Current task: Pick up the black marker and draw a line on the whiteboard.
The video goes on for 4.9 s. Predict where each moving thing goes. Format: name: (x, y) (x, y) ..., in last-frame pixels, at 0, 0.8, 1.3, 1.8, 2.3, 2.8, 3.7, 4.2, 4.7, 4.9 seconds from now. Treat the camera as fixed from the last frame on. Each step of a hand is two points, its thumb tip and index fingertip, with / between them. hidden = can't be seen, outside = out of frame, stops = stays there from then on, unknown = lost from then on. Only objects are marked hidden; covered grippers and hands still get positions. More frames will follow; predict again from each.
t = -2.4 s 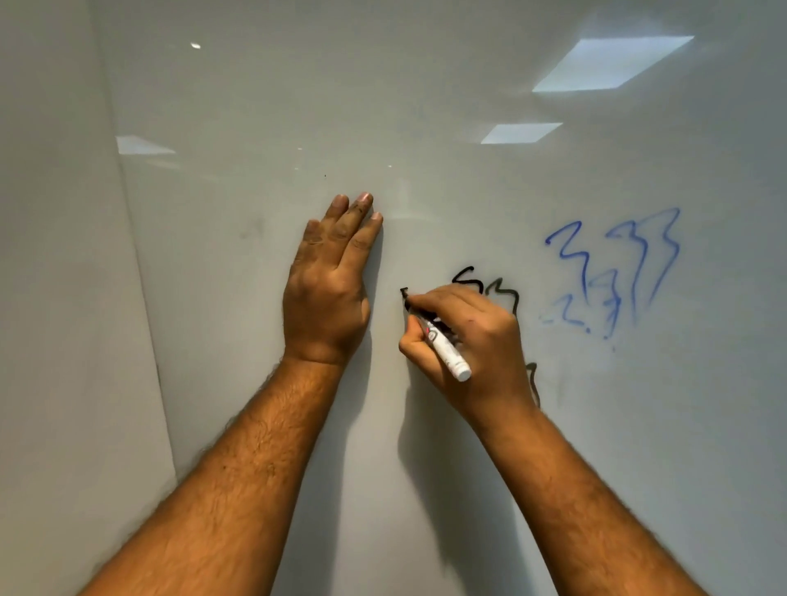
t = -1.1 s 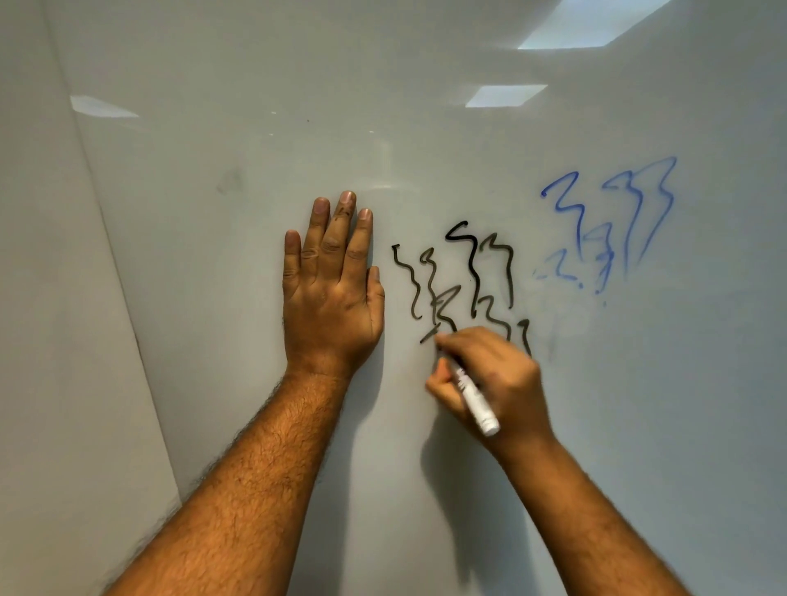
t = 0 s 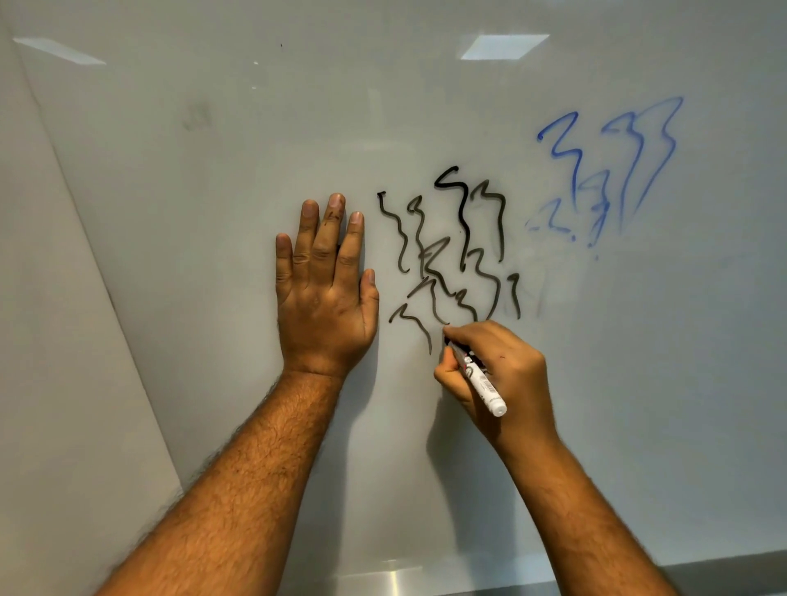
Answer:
black marker: (477, 380) (440, 397) (498, 393) (507, 414) (567, 436) (643, 468) (520, 546) (394, 595) outside outside
black marker cap: hidden hidden hidden (375, 318) (477, 413) hidden hidden outside outside outside
left hand: (360, 268)/(342, 212) (362, 272)/(343, 218) (350, 271)/(348, 228) (376, 327)/(383, 286) (483, 410)/(492, 385) (574, 437)/(589, 444) (471, 516)/(476, 535) outside outside outside
right hand: (458, 346)/(458, 331) (424, 363)/(421, 350) (479, 358)/(481, 347) (475, 402)/(473, 390) (547, 419)/(523, 416) (613, 453)/(595, 450) (537, 553)/(530, 541) outside/(418, 586) outside outside

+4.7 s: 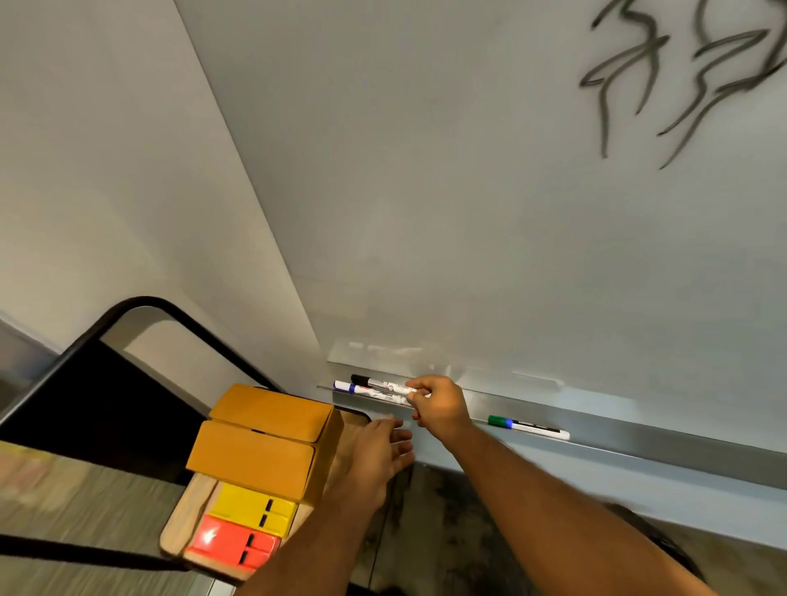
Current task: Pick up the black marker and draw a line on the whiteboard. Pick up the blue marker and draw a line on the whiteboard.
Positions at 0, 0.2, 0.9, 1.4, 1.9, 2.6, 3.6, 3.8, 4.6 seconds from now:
blue-tipped marker with green cap: (529, 428) (529, 428) (527, 427) (551, 414) (647, 356) (678, 316) hidden hidden outside
green marker cap: (497, 420) (497, 420) (505, 422) (549, 397) (653, 335) (643, 297) hidden hidden hidden
left hand: (394, 420)/(401, 424) (393, 428)/(401, 431) (466, 412)/(469, 414) (531, 400)/(540, 390) (631, 331)/(658, 336) (601, 269)/(630, 273) unknown
right hand: (413, 394)/(407, 389) (411, 398)/(409, 384) (531, 442)/(530, 429) (563, 421)/(551, 414) (670, 359)/(658, 382) (687, 314)/(702, 307) unknown

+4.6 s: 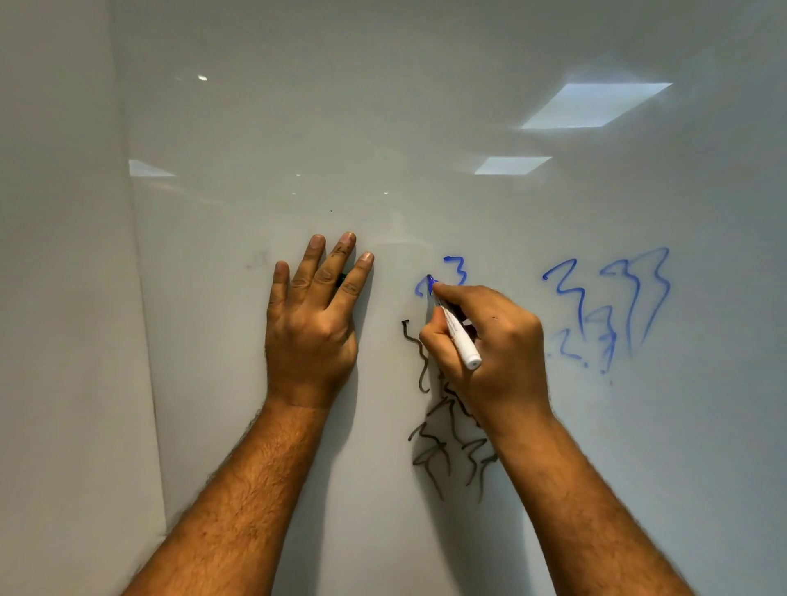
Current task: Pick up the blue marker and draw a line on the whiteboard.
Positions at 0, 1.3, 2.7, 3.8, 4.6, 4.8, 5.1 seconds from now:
blue-tipped marker with green cap: (457, 332) (437, 453) (464, 467) (513, 578) outside outside outside
green marker cap: (343, 279) (346, 326) hidden (449, 518) (526, 562) (544, 573) (569, 587)
left hand: (330, 301)/(355, 249) (344, 333)/(329, 283) (336, 362)/(336, 321) (447, 509)/(436, 470) (558, 558)/(543, 532) (571, 569)/(556, 547) (567, 586)/(565, 566)
right hand: (437, 314)/(439, 291) (419, 437)/(418, 420) (442, 460)/(438, 438) (496, 584)/(496, 567) outside/(606, 581) outside/(616, 585) outside/(615, 595)

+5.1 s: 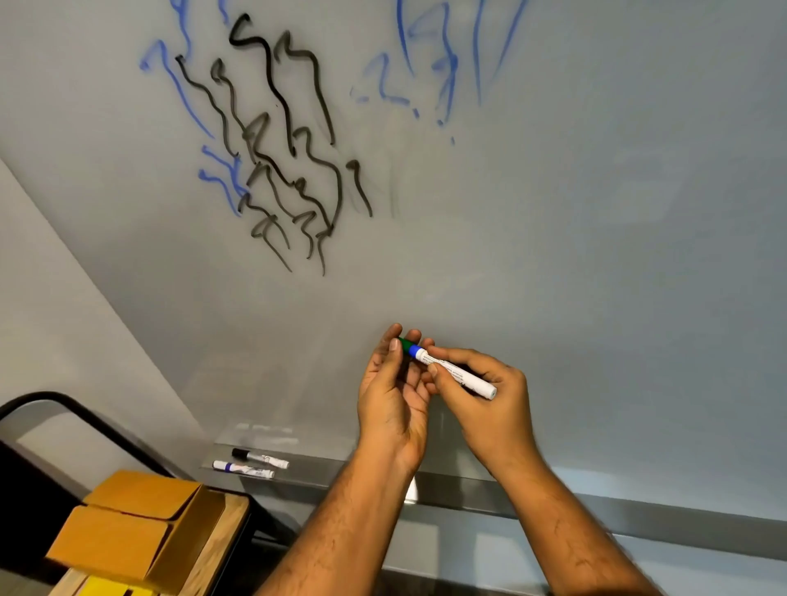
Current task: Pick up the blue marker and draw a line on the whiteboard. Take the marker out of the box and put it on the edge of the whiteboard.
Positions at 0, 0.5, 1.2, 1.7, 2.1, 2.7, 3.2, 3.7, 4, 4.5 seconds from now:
blue-tipped marker with green cap: (450, 370) (369, 391) (278, 448) (256, 461) (254, 463) stops
green marker cap: (406, 347) (326, 398) (258, 441) (230, 459) stops
left hand: (399, 344)/(402, 330) (325, 377)/(327, 367) (244, 467)/(254, 467) (238, 484)/(247, 484) (244, 482)/(253, 483) (265, 461)/(263, 454) (299, 495)/(292, 469) (268, 539)/(258, 523) (240, 528)/(235, 519) (140, 532)/(134, 517)
right hand: (431, 372)/(429, 352) (364, 393)/(366, 378) (294, 456)/(292, 449) (267, 467)/(268, 458) (273, 468)/(273, 455) (302, 457)/(302, 448) (339, 468)/(339, 458) (314, 500)/(319, 474) (287, 501)/(291, 478) (177, 530)/(187, 508)

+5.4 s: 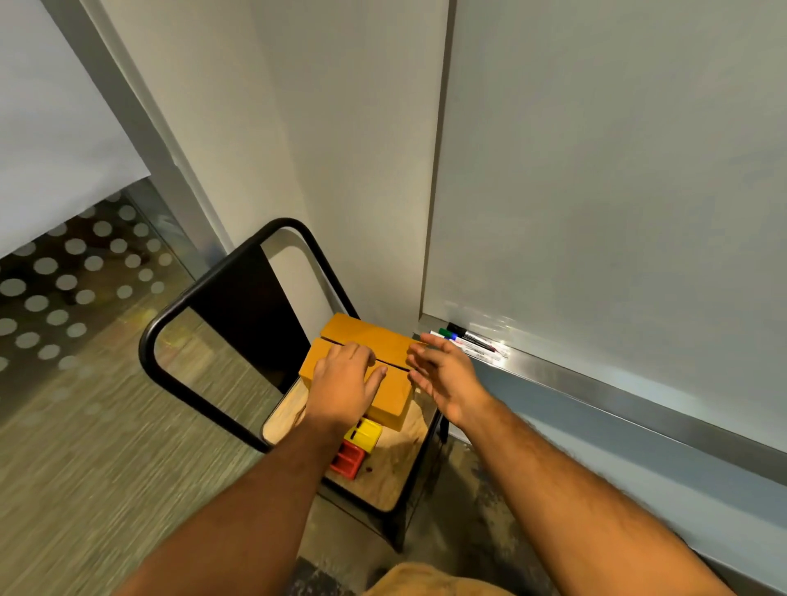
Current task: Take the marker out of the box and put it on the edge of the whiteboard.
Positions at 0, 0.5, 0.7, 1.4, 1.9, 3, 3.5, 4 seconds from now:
bunch of blue and teal markers: hidden hidden hidden (359, 389) (348, 378) (356, 367) (376, 370) (439, 363)
left hand: (385, 367)/(374, 362) (384, 397)/(378, 355) (379, 388)/(372, 355) (350, 398)/(337, 391) (338, 392)/(299, 343) (338, 386)/(312, 354) (368, 351)/(371, 350) (435, 347)/(445, 345)
right hand: (421, 356)/(421, 344) (420, 352)/(421, 339) (414, 347)/(427, 321) (364, 369)/(382, 368) (363, 387)/(364, 376) (354, 377)/(356, 373) (358, 389)/(356, 374) (426, 371)/(420, 366)

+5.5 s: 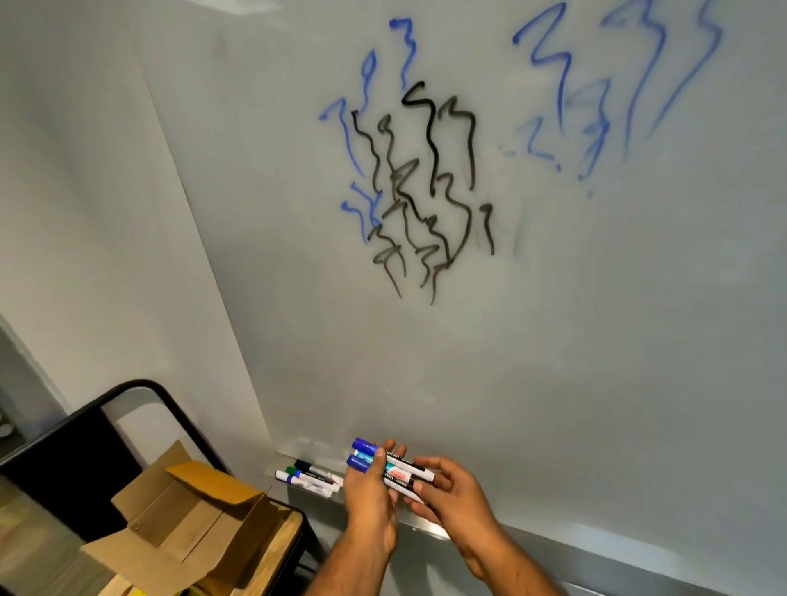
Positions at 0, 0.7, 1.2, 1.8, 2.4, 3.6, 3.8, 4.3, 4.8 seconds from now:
black marker: (321, 472) (321, 472) (321, 472) (321, 472) (331, 476) (389, 491) (414, 501) (428, 504) (425, 504)
black marker cap: (303, 466) (303, 466) (303, 466) (303, 466) hidden hidden hidden (400, 496) (401, 498)
blue-tipped marker with green cap: (312, 479) (312, 479) (312, 479) (312, 479) (330, 486) (389, 500) (414, 511) (428, 515) (426, 516)
white marker with blue band: (304, 484) (304, 484) (304, 484) (304, 484) (327, 494) (389, 513) (415, 522) (427, 526) (428, 527)
bunch of blue and teal markers: (392, 469) (383, 483) (381, 500) (379, 496) (376, 499) (447, 521) (474, 531) (492, 538) (489, 536)
left hand: (385, 453)/(387, 446) (361, 475)/(360, 472) (352, 510)/(350, 485) (347, 511)/(345, 487) (311, 468)/(297, 451) (371, 493)/(357, 486) (396, 503)/(383, 494) (408, 506)/(399, 490) (428, 531)/(422, 512)
right hand: (412, 481)/(412, 466) (402, 495)/(402, 482) (400, 507)/(406, 499) (392, 503)/(404, 486) (404, 514)/(414, 504) (494, 522)/(483, 523) (521, 534)/(508, 536) (544, 551)/(534, 549) (521, 560)/(514, 547)

